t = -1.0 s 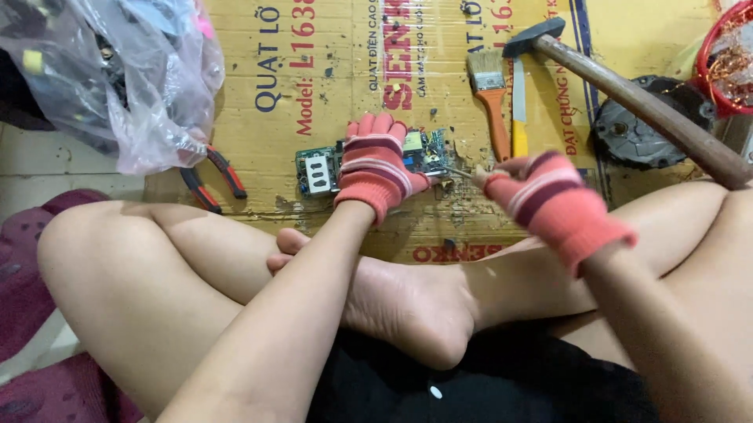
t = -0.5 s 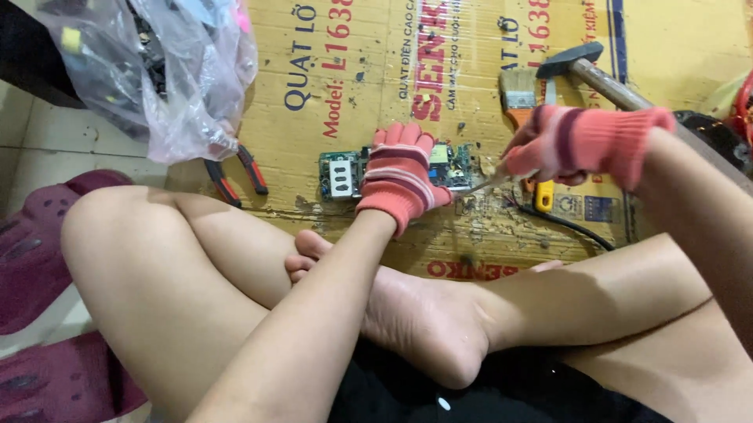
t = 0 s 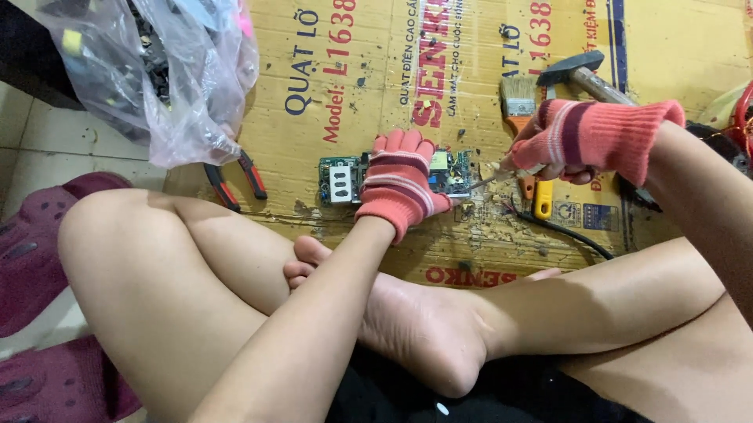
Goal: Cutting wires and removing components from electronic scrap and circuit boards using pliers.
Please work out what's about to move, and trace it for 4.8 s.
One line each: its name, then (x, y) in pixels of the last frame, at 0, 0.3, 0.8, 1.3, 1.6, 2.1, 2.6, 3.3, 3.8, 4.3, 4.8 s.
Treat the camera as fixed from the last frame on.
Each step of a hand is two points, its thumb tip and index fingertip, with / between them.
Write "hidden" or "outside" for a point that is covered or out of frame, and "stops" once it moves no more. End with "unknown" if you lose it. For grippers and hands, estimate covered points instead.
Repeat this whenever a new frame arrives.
screwdriver with pale handle: (499, 176) (498, 177) (495, 177) (490, 217) (487, 222) (475, 225) (530, 212) (491, 169) (491, 194) (507, 167) (498, 160)
small dark electronic component: hidden hidden hidden hidden (467, 184) (467, 184) (507, 175) (477, 138) (481, 144) stops
left hand: (449, 199)/(427, 151) (449, 199)/(430, 151) (452, 204)/(431, 154) (454, 209)/(439, 159) (463, 205)/(446, 155) (457, 201)/(437, 155) (459, 204)/(436, 157) (458, 203)/(434, 152) (459, 203)/(435, 154) (454, 201)/(432, 153) (444, 201)/(425, 156)
right hand: (510, 173)/(523, 166) (508, 170)/(524, 171) (503, 178)/(509, 171) (497, 227)/(497, 225) (480, 233)/(489, 228) (485, 231)/(475, 231) (537, 221)/(540, 216) (503, 200)/(505, 186) (511, 207)/(506, 192) (519, 166)/(522, 172) (507, 150)/(503, 158)

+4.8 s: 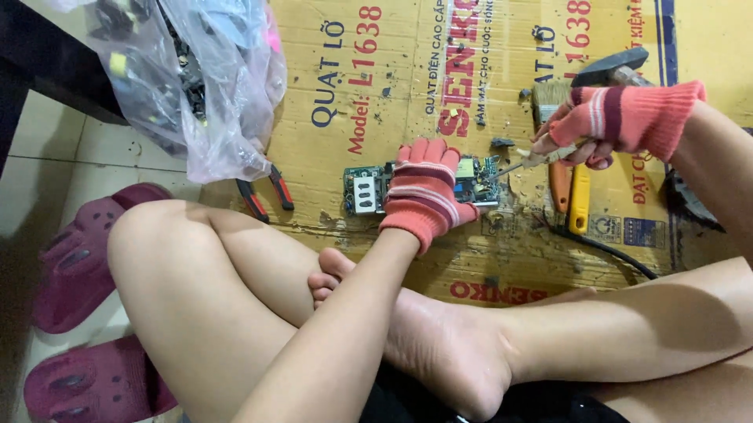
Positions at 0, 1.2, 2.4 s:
screwdriver with pale handle: (535, 159) (508, 217) (509, 188)
left hand: (474, 207)/(452, 159) (484, 209)/(462, 160) (491, 210)/(466, 157)
right hand: (546, 148)/(542, 157) (512, 229)/(518, 225) (530, 182)/(559, 202)

